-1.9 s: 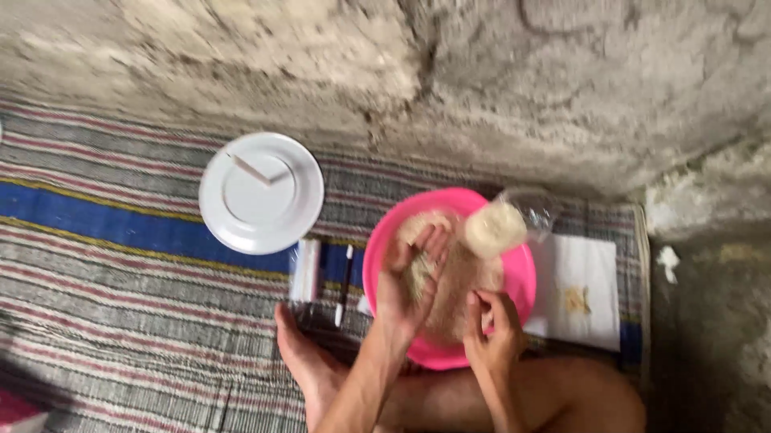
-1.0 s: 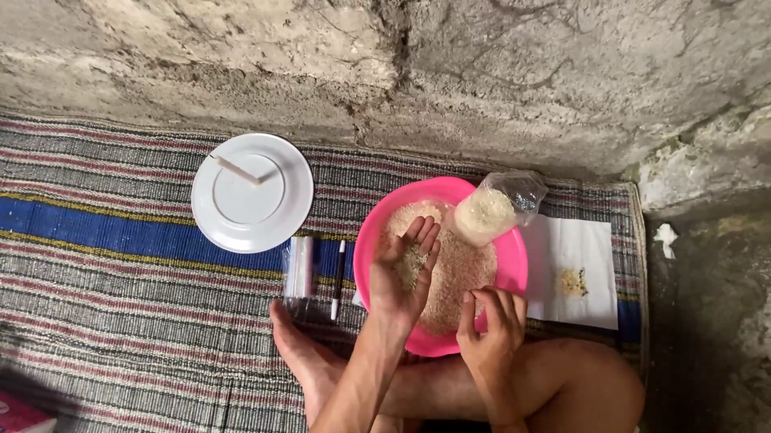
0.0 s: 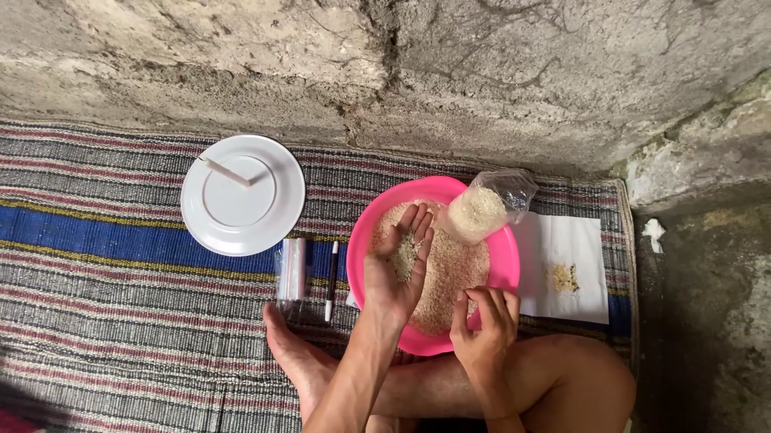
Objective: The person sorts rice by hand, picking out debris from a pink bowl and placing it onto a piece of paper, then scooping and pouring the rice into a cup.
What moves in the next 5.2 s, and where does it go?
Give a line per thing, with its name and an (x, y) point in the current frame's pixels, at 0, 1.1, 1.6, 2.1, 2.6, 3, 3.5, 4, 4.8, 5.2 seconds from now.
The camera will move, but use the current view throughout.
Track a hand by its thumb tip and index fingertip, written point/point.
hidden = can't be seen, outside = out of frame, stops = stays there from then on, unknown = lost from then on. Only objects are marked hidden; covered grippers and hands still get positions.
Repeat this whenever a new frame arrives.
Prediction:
small clear plastic cup: (422, 208) (422, 208) (422, 208) (422, 208) (422, 208) (422, 208) (422, 208) (422, 208) (420, 268) (424, 270)
left hand: (396, 230)/(411, 207) (392, 227)/(411, 211) (399, 220)/(414, 209) (403, 221)/(413, 212) (402, 219)/(416, 210) (406, 221)/(419, 203) (401, 273)/(425, 257) (385, 269)/(397, 253) (423, 290)/(408, 243) (430, 292)/(411, 248)
right hand: (462, 298)/(464, 295) (464, 296)/(465, 295) (463, 296)/(464, 294) (463, 297)/(465, 294) (465, 300)/(465, 295) (465, 300)/(465, 295) (455, 302)/(460, 288) (430, 265)/(427, 237) (445, 299)/(434, 269) (446, 312)/(426, 264)

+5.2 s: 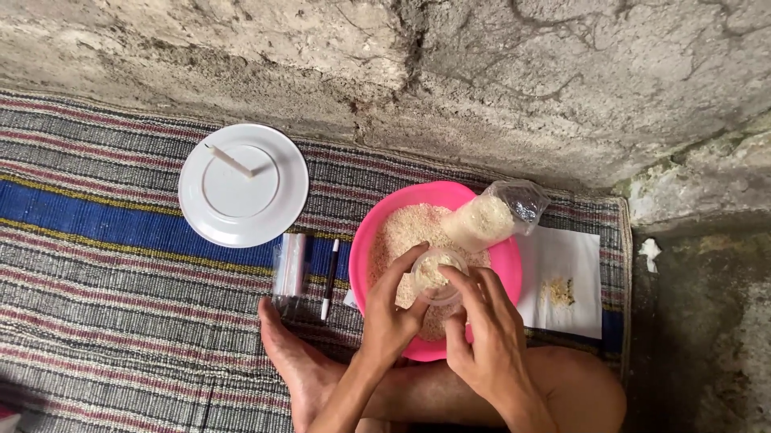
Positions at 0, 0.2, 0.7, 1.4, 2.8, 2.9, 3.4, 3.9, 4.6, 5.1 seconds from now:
small clear plastic cup: (438, 273) (436, 271) (439, 275) (450, 284) (452, 284) (454, 285) (453, 292) (431, 215) (426, 219) (426, 219)
left hand: (439, 295)/(423, 249) (437, 295)/(421, 249) (444, 302)/(429, 256) (452, 306)/(432, 263) (459, 308)/(434, 263) (460, 309)/(435, 263) (451, 301)/(428, 262) (427, 228)/(420, 205) (412, 239)/(419, 218) (383, 264)/(395, 239)
right hand: (458, 316)/(442, 267) (455, 300)/(444, 269) (449, 293)/(447, 266) (449, 306)/(450, 286) (463, 316)/(455, 296) (466, 319)/(451, 279) (483, 332)/(465, 300) (465, 336)/(456, 318) (451, 332)/(450, 312) (470, 295)/(461, 267)

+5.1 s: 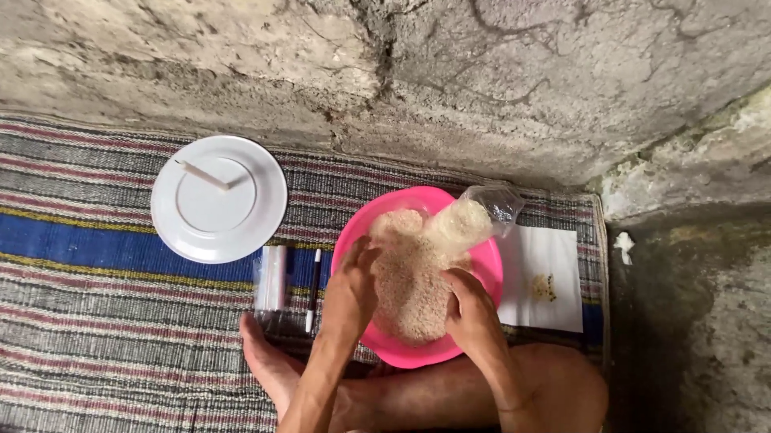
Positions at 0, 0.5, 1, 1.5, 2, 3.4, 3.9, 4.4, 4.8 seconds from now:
left hand: (365, 273)/(376, 248) (367, 273)/(373, 258) (341, 275)/(355, 259) (393, 266)/(422, 255) (397, 272)/(433, 263) (374, 270)/(400, 251) (376, 271)/(404, 254) stops
right hand: (453, 301)/(443, 272) (396, 280)/(382, 265) (383, 295)/(372, 290) (421, 311)/(410, 296) (414, 311)/(399, 296) (463, 305)/(439, 287) (449, 308)/(443, 300) stops

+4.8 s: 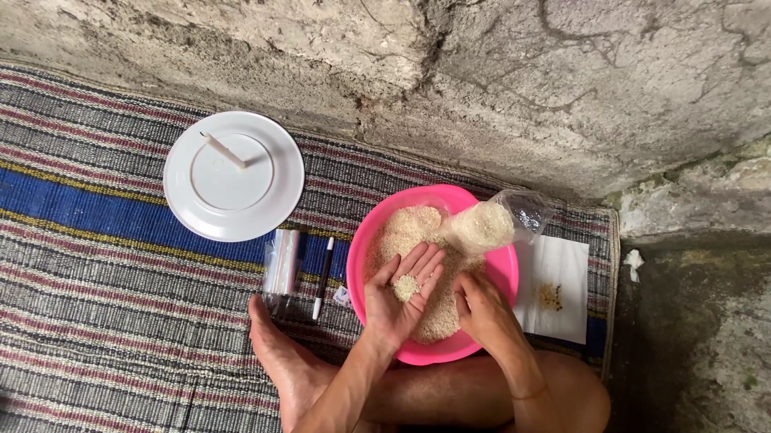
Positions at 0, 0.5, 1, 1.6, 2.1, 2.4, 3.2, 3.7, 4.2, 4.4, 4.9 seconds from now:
left hand: (395, 258)/(423, 243) (403, 255)/(429, 245) (403, 255)/(432, 240) (410, 258)/(442, 244) (410, 260)/(449, 249) (414, 261)/(454, 254) (407, 257)/(442, 244) (405, 257)/(439, 239) (412, 261)/(452, 252) stops
right hand: (461, 297)/(458, 290) (551, 290)/(554, 290) (445, 317)/(445, 301) (458, 284)/(466, 265) (428, 307)/(424, 290) (428, 308)/(427, 292) (549, 292)/(553, 290) (430, 309)/(428, 294) (423, 319)/(414, 299) (428, 316)/(420, 292) (422, 311)/(416, 294)

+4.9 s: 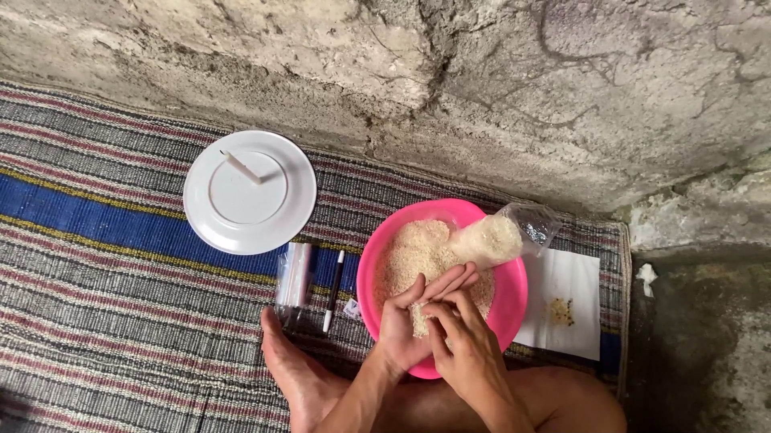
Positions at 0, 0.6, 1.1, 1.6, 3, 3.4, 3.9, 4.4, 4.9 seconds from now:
right hand: (431, 326)/(424, 309) (429, 328)/(427, 313) (431, 327)/(427, 316) (426, 325)/(423, 313) (567, 308)/(570, 306) (563, 307)/(563, 303) (568, 307)/(559, 308) (577, 306)/(581, 298) (430, 335)/(427, 322)

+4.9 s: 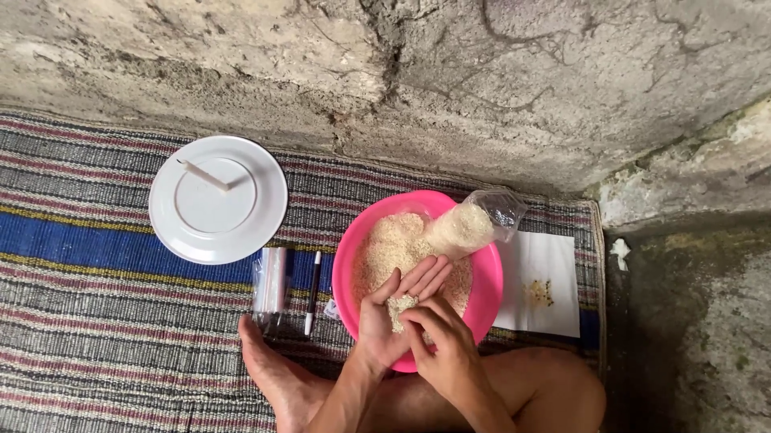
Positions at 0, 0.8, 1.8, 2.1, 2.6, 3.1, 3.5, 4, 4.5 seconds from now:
left hand: (397, 273)/(432, 258) (400, 272)/(438, 260) (398, 273)/(435, 260) (398, 271)/(436, 259) (400, 270)/(435, 254) (394, 270)/(427, 257) (387, 237)/(416, 215) (393, 224)/(406, 223) (392, 213)/(405, 214)
right hand: (407, 329)/(402, 316) (406, 324)/(403, 315) (400, 329)/(400, 324) (411, 326)/(410, 318) (431, 316)/(425, 309) (547, 293)/(556, 284) (537, 292)/(547, 275) stops

